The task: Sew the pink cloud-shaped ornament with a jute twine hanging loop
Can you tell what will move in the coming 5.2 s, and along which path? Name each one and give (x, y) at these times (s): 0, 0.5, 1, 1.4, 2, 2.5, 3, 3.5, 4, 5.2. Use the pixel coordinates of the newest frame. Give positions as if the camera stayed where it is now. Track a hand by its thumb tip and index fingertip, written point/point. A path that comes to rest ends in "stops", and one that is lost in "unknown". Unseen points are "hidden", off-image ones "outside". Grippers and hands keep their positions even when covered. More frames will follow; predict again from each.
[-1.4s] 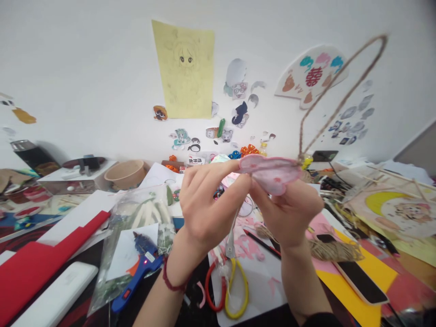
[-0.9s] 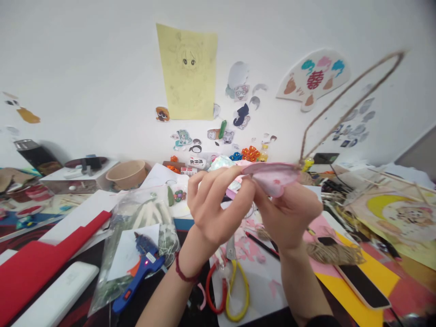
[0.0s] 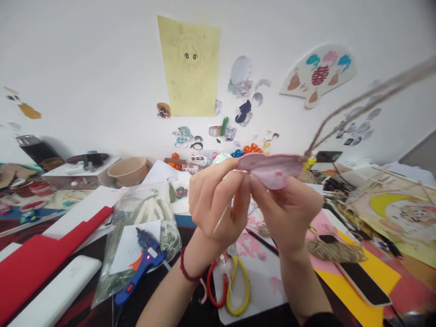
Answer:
pink cloud ornament with jute loop: (271, 169) (275, 164) (279, 165) (285, 169) (289, 174) stops
long thin needle: (223, 213) (221, 202) (227, 205) (239, 230) (226, 233) (229, 237) (228, 236) (229, 233) (242, 231) (228, 228)
left hand: (244, 178)/(249, 176) (244, 184)/(251, 175) (247, 182)/(253, 179) (251, 185)/(260, 184) (252, 189)/(262, 186) (251, 189)/(262, 186) (250, 189)/(261, 187) (251, 188)/(260, 186) (252, 186)/(263, 186) (251, 189)/(261, 185)
right hand: (247, 178)/(247, 185) (254, 176)/(252, 189) (255, 177)/(254, 190) (259, 179)/(262, 199) (260, 182)/(259, 195) (259, 182)/(259, 196) (260, 182)/(258, 195) (260, 181)/(264, 197) (260, 182)/(262, 193) (259, 182)/(259, 198)

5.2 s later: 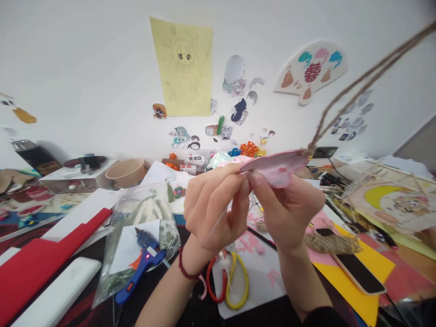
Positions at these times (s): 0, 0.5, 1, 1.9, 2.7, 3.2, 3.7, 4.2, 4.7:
long thin needle: (219, 220) (227, 220) (229, 221) (228, 210) (246, 214) (240, 224) (243, 230) (245, 226) (245, 225)
left hand: (242, 183)/(250, 177) (242, 179)/(247, 174) (243, 179)/(247, 174) (244, 182)/(250, 178) (243, 181)/(251, 181) (251, 189)/(256, 184) (248, 189)/(257, 186) (247, 188)/(257, 185) (245, 184)/(255, 184)

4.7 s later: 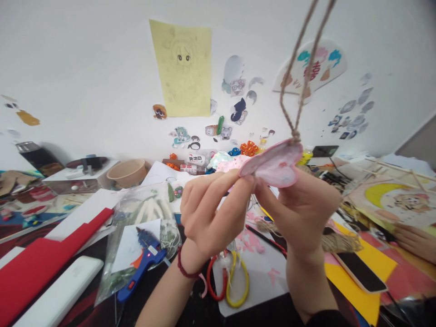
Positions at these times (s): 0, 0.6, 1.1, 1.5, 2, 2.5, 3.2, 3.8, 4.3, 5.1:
pink cloud ornament with jute loop: (274, 164) (277, 169) (280, 166) (280, 164) (277, 163) (274, 163) (261, 168) (272, 161) (275, 162) (275, 165)
long thin needle: (242, 221) (242, 220) (240, 223) (236, 227) (248, 223) (241, 224) (231, 221) (210, 213) (239, 220) (241, 219)
left hand: (242, 182)/(252, 181) (243, 181)/(251, 179) (253, 189)/(257, 184) (251, 189)/(255, 183) (251, 187)/(256, 185) (248, 183)/(255, 182) (238, 187)/(244, 183) (239, 179)/(245, 176) (244, 185)/(250, 182) (245, 187)/(250, 183)
right hand: (253, 180)/(264, 196) (254, 184)/(259, 193) (257, 182)/(261, 194) (257, 182)/(261, 195) (257, 182)/(273, 200) (253, 181)/(274, 200) (242, 180)/(265, 207) (249, 178)/(252, 190) (252, 179)/(260, 192) (251, 180)/(261, 196)

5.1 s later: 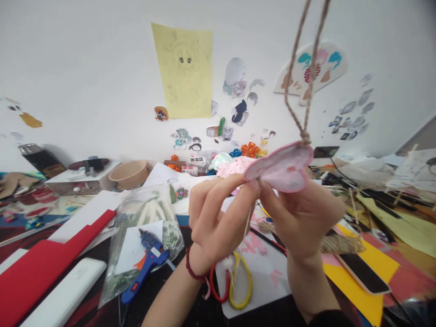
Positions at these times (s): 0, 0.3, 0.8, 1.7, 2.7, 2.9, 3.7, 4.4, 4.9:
pink cloud ornament with jute loop: (281, 168) (281, 169) (279, 170) (284, 167) (283, 164) (284, 164) (285, 165) (278, 182) (249, 191)
long thin needle: (248, 222) (242, 225) (247, 220) (249, 229) (241, 233) (243, 234) (247, 234) (217, 201) (192, 172)
left hand: (251, 190)/(256, 186) (251, 191)/(255, 186) (249, 185)/(257, 184) (251, 190)/(260, 187) (251, 189)/(258, 188) (254, 192)/(259, 188) (256, 194)/(258, 188) (245, 187)/(251, 184) (216, 170)/(218, 175)
right hand: (256, 182)/(266, 199) (255, 182)/(264, 195) (255, 183)/(274, 207) (258, 185)/(275, 202) (262, 183)/(269, 195) (262, 184)/(270, 198) (263, 183)/(274, 200) (265, 181)/(262, 189) (271, 194)/(255, 183)

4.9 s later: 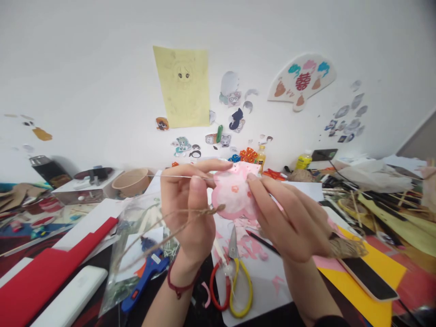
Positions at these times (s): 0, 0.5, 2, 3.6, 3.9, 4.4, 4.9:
pink cloud ornament with jute loop: (236, 193) (220, 199) (231, 182) (246, 171) (260, 172) stops
long thin needle: (183, 177) (163, 159) (175, 162) (204, 238) (218, 255) (233, 254) (233, 262)
left hand: (204, 175)/(205, 179) (201, 166)/(201, 172) (212, 170)/(210, 173) (235, 200)/(240, 201) (244, 208)/(251, 206) (246, 205)/(256, 206) (245, 209)/(254, 205)
right hand: (258, 196)/(243, 186) (246, 201)/(246, 189) (229, 193)/(231, 191) (244, 190)/(243, 193) (254, 196)/(255, 198) (252, 201)/(258, 199) (251, 203)/(258, 201)

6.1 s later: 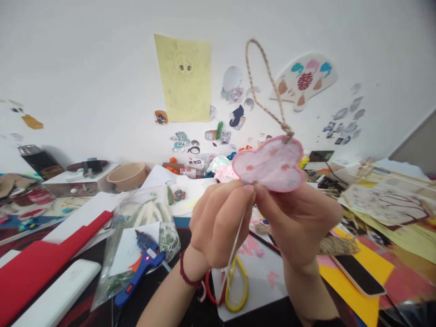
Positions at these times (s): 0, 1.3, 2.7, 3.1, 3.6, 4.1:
pink cloud ornament with jute loop: (270, 165) (265, 171) (267, 172) (264, 175) (269, 171) (265, 173)
long thin needle: (234, 243) (233, 248) (228, 258) (242, 258) (228, 257) (227, 258)
left hand: (251, 194)/(254, 189) (246, 195)/(250, 194) (244, 199)/(252, 201) (241, 196)/(250, 193) (246, 200)/(253, 197) (243, 200)/(248, 199)
right hand: (250, 187)/(253, 192) (245, 191)/(249, 199) (245, 192)/(249, 198) (244, 192)/(249, 204) (245, 192)/(250, 199) (243, 192)/(246, 200)

